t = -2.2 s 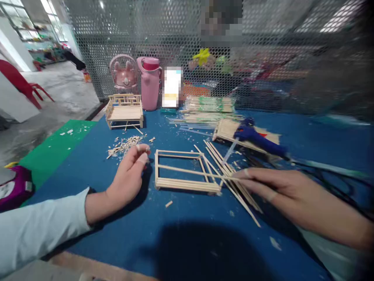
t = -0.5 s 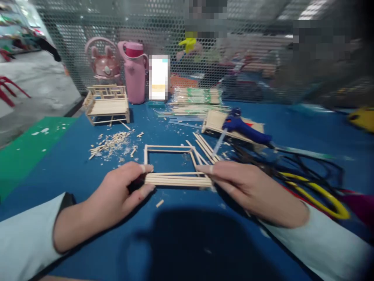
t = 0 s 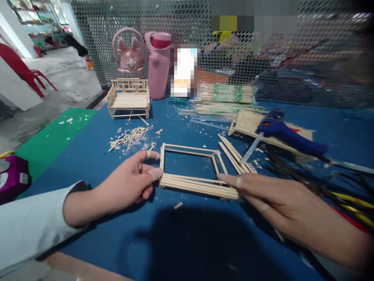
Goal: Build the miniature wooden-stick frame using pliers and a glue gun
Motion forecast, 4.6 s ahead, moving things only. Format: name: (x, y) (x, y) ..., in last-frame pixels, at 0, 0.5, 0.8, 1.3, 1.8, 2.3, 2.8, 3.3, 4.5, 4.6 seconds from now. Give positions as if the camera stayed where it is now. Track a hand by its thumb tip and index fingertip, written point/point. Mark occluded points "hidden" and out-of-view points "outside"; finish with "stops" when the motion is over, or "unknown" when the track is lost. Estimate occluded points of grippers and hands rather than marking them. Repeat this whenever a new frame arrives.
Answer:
thin wooden stick: (196, 179) (197, 182) (197, 182) (199, 181) (196, 180) (196, 181) (194, 179) (193, 179) (210, 184) (214, 186)
left hand: (163, 168)/(162, 160) (161, 172)/(157, 162) (162, 171)/(158, 163) (163, 171)/(159, 163) (161, 169)/(159, 162) (160, 172)/(157, 163) (162, 170)/(158, 162) (157, 168)/(157, 161) (201, 193)/(200, 193) (205, 197)/(206, 200)
right hand: (240, 187)/(214, 183) (237, 200)/(232, 190) (238, 197)/(237, 198) (232, 192)/(235, 197) (232, 192)/(233, 195) (240, 194)/(234, 195) (239, 195)/(225, 190) (244, 195)/(225, 189) (241, 193)/(223, 193) (241, 195)/(224, 194)

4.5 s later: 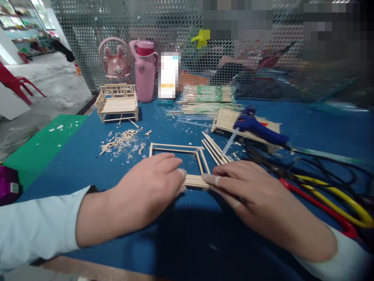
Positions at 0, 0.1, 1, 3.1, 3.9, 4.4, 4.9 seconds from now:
thin wooden stick: (192, 176) (196, 177) (199, 178) (199, 178) (199, 178) (198, 178) (204, 166)
blue-handled cutting pliers: (266, 165) (266, 165) (266, 165) (275, 270) (235, 167) (218, 167) (232, 156)
left hand: (183, 184)/(184, 185) (187, 188)/(190, 191) (181, 188)/(189, 193) (181, 188)/(183, 189) (181, 188)/(185, 189) (181, 187)/(185, 188) (205, 167)/(196, 161)
right hand: (216, 181)/(203, 183) (216, 182)/(204, 184) (296, 193)/(299, 197) (271, 243)/(268, 276) (227, 180)/(224, 167) (212, 179)/(211, 169) (220, 169)/(225, 150)

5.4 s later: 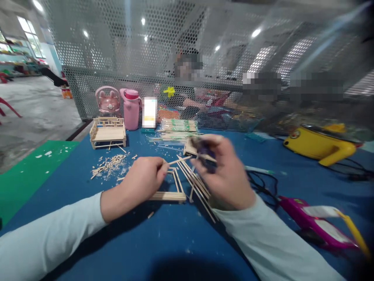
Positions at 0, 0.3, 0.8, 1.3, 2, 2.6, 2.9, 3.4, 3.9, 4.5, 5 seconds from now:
thin wooden stick: (169, 163) (163, 146) (168, 152) (170, 158) (167, 160) (157, 163) (172, 187) (174, 191) (159, 190) stops
blue-handled cutting pliers: (204, 153) (194, 166) (189, 170) (186, 174) (184, 169) (222, 201) (218, 188) stops
left hand: (166, 166)/(163, 178) (162, 148)/(159, 162) (166, 155)/(162, 169) (168, 159)/(164, 175) (169, 158)/(163, 179) (153, 168)/(161, 164) (165, 186)/(173, 188) (170, 189)/(174, 189) (134, 162)/(136, 164) (141, 184)/(138, 174) (139, 185)/(136, 175)
right hand: (194, 162)/(198, 142) (196, 176)/(186, 160) (191, 182)/(178, 161) (191, 184)/(172, 168) (190, 182)/(182, 160) (243, 218)/(215, 191) (214, 195)/(222, 179) (181, 201)/(177, 190) (179, 195)/(173, 192) (180, 195)/(174, 191) (180, 196)/(180, 199)

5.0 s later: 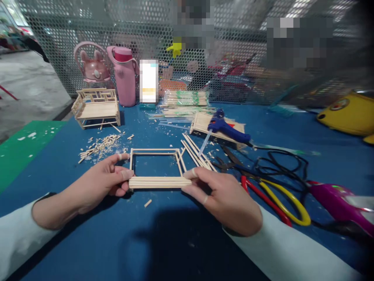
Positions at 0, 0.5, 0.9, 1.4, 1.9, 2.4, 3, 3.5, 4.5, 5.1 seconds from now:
thin wooden stick: (159, 178) (160, 177) (170, 179) (170, 178) (163, 178) (157, 177) (156, 176) (156, 177) (155, 178) (175, 180)
left hand: (136, 170)/(134, 159) (134, 173)/(133, 155) (155, 194)/(165, 185) (153, 192)/(168, 186) (175, 242)/(179, 246) (158, 216)/(147, 224) (161, 219)/(149, 226) (161, 222)/(153, 228) (158, 223)/(162, 215) (176, 187)/(178, 188)
right hand: (186, 183)/(187, 186) (184, 182)/(184, 184) (186, 183)/(185, 188) (199, 183)/(188, 179) unknown

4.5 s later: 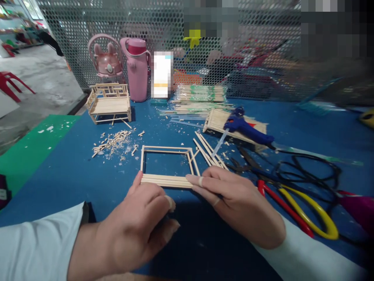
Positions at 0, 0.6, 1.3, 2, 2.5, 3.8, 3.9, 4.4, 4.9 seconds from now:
thin wooden stick: (166, 176) (186, 180) (193, 179) (194, 181) (193, 181) (191, 180) (191, 179) (191, 179) (187, 164)
blue-handled cutting pliers: (245, 173) (245, 173) (245, 173) (245, 173) (245, 173) (245, 173) (245, 173) (302, 195) (295, 159)
left hand: (168, 221)/(172, 213) (188, 188)/(189, 188) (183, 191)/(188, 187) (184, 191)/(187, 188) (179, 187)/(184, 191) (179, 188)/(183, 190) (177, 188)/(182, 192) (178, 187)/(174, 194) (179, 174)/(192, 171)
right hand: (196, 181)/(191, 188) (198, 185)/(193, 188) (219, 180)/(213, 185) (273, 202)/(276, 185) (264, 215)/(287, 232) (257, 207)/(280, 219) (258, 209)/(270, 213) (321, 208)/(311, 184) unknown

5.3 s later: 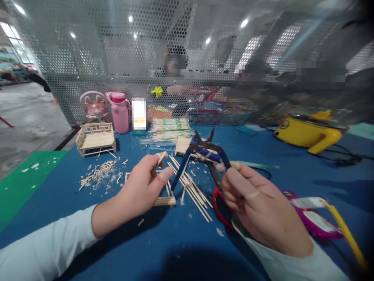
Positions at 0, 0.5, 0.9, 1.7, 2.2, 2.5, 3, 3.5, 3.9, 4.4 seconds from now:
thin wooden stick: (159, 160) (163, 176) (156, 171) (158, 177) (158, 179) (160, 179) (163, 198) (165, 196) (150, 198) (146, 195)
blue-handled cutting pliers: (203, 148) (201, 162) (184, 175) (182, 180) (180, 182) (182, 186) (203, 188) (195, 179) stops
left hand: (169, 168)/(167, 171) (172, 181)/(173, 191) (158, 171)/(157, 188) (162, 177)/(159, 195) (161, 180)/(156, 200) (162, 179)/(156, 198) (147, 198)/(160, 199) (163, 202)/(163, 203) (116, 175)/(122, 175) (123, 188)/(126, 185)
right hand: (223, 166)/(219, 172) (197, 193)/(175, 154) (193, 190)/(175, 163) (192, 195)/(173, 171) (190, 194)/(173, 171) (189, 204)/(174, 197) (199, 200)/(201, 175) (174, 204)/(169, 203) (170, 193)/(166, 196) (164, 191)/(160, 197)

